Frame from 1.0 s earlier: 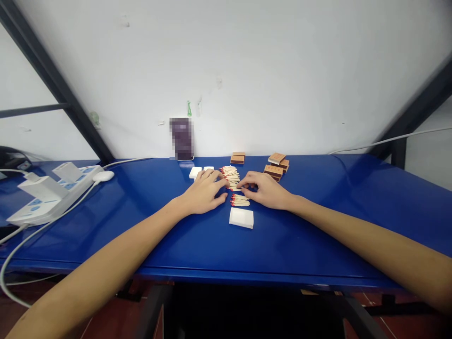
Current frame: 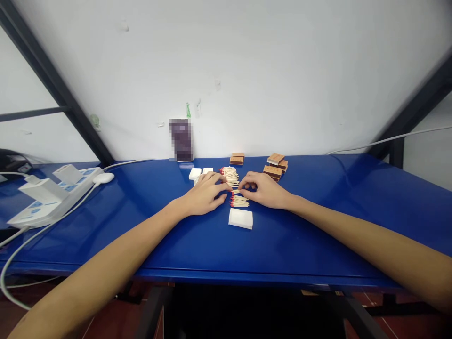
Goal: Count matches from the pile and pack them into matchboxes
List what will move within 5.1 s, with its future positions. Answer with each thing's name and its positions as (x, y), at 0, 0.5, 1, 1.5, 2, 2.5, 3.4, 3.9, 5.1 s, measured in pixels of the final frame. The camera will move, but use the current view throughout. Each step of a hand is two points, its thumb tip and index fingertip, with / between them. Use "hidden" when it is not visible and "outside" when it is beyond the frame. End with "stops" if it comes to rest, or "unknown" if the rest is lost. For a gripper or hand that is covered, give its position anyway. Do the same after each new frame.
left hand: (226, 195)/(232, 192) (224, 194)/(234, 193) (222, 191)/(229, 183) stops
right hand: (242, 190)/(240, 192) (243, 193)/(243, 196) (242, 185)/(237, 187) (242, 186)/(236, 187) (242, 187)/(235, 187) (242, 187)/(235, 188) (241, 188)/(233, 185) (239, 189)/(227, 184) (239, 188)/(232, 187)

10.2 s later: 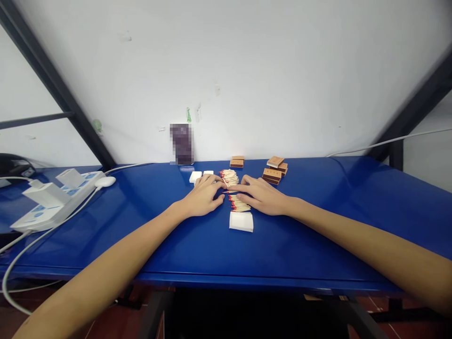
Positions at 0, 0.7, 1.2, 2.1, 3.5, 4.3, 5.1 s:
left hand: (224, 195)/(228, 189) (223, 195)/(227, 189) (223, 196)/(228, 190) (223, 194)/(227, 190) (226, 193)/(229, 192) (225, 191)/(231, 189) (239, 236)/(231, 217)
right hand: (238, 195)/(226, 189) (238, 192)/(229, 187) (238, 195)/(226, 189) (240, 193)/(231, 191) (249, 189)/(239, 192) (244, 207)/(234, 194) (239, 207)/(231, 196)

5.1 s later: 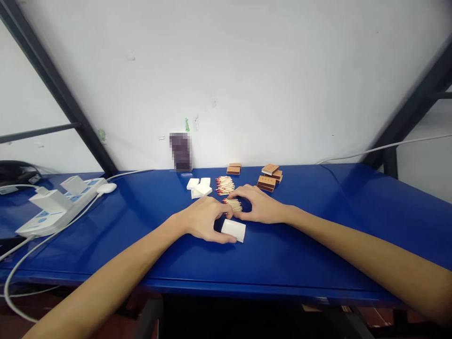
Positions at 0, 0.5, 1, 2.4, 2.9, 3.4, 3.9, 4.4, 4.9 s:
left hand: (234, 242)/(227, 224) (232, 232)/(227, 216) (227, 219)/(222, 209) (230, 209)/(232, 207) (231, 208)/(234, 206) (231, 207)/(233, 208) (230, 207)/(233, 207) (228, 205)/(232, 206) (230, 215)/(231, 214)
right hand: (236, 214)/(227, 202) (235, 211)/(231, 209) (233, 211)/(231, 207) (235, 208)/(232, 207) (234, 206)/(232, 208) (234, 206)/(234, 208) (233, 207)/(229, 204) (234, 205)/(231, 205) (235, 213)/(236, 214)

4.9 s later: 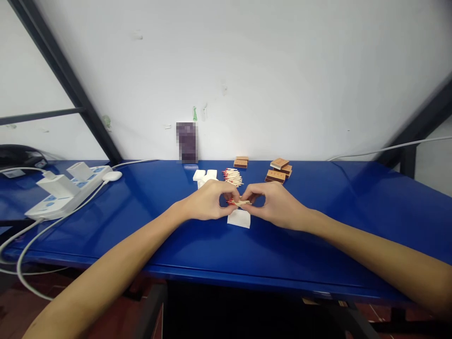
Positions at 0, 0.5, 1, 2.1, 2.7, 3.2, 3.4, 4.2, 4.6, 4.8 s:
bunch of red-tipped matches: (239, 202) (239, 214) (242, 215) (240, 214) (242, 213) (238, 213) (239, 213) (238, 213) (235, 214) (235, 214)
left hand: (236, 207)/(237, 206) (235, 224)/(231, 212) (233, 225)/(233, 212) (234, 226)/(234, 213) (236, 222)/(234, 215) (229, 212)/(232, 217) (232, 212)/(232, 217) (238, 214)/(231, 215) (233, 203)/(232, 206) (223, 192)/(233, 194)
right hand: (241, 205)/(242, 207) (243, 217)/(241, 218) (245, 216)/(244, 217) (245, 214)/(242, 219) (254, 210)/(248, 213) (245, 214)/(245, 217) (243, 211)/(247, 217) (246, 214)/(244, 218) (246, 199)/(242, 199) (241, 203)/(233, 197)

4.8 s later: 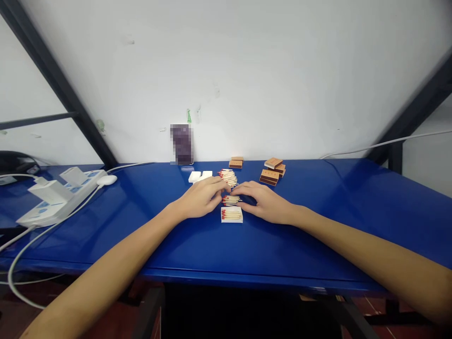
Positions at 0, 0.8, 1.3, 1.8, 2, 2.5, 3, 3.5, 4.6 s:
small bunch of red-tipped matches: (232, 200) (235, 199) (236, 199) (237, 199) (239, 198) (239, 197) (239, 194) (230, 215) (235, 212)
left hand: (219, 193)/(229, 195) (225, 196)/(230, 198) (223, 197)/(229, 200) (226, 198)/(230, 201) (226, 199)/(229, 202) (227, 202)/(230, 204) (233, 224)/(226, 209) (231, 229)/(221, 214) (234, 222)/(246, 206)
right hand: (237, 204)/(229, 198) (236, 201)/(230, 199) (238, 200)/(230, 198) (241, 200)/(231, 196) (240, 200)/(232, 198) (242, 197)/(234, 200) (241, 191)/(237, 193) (234, 214)/(229, 220) (245, 206)/(248, 209)

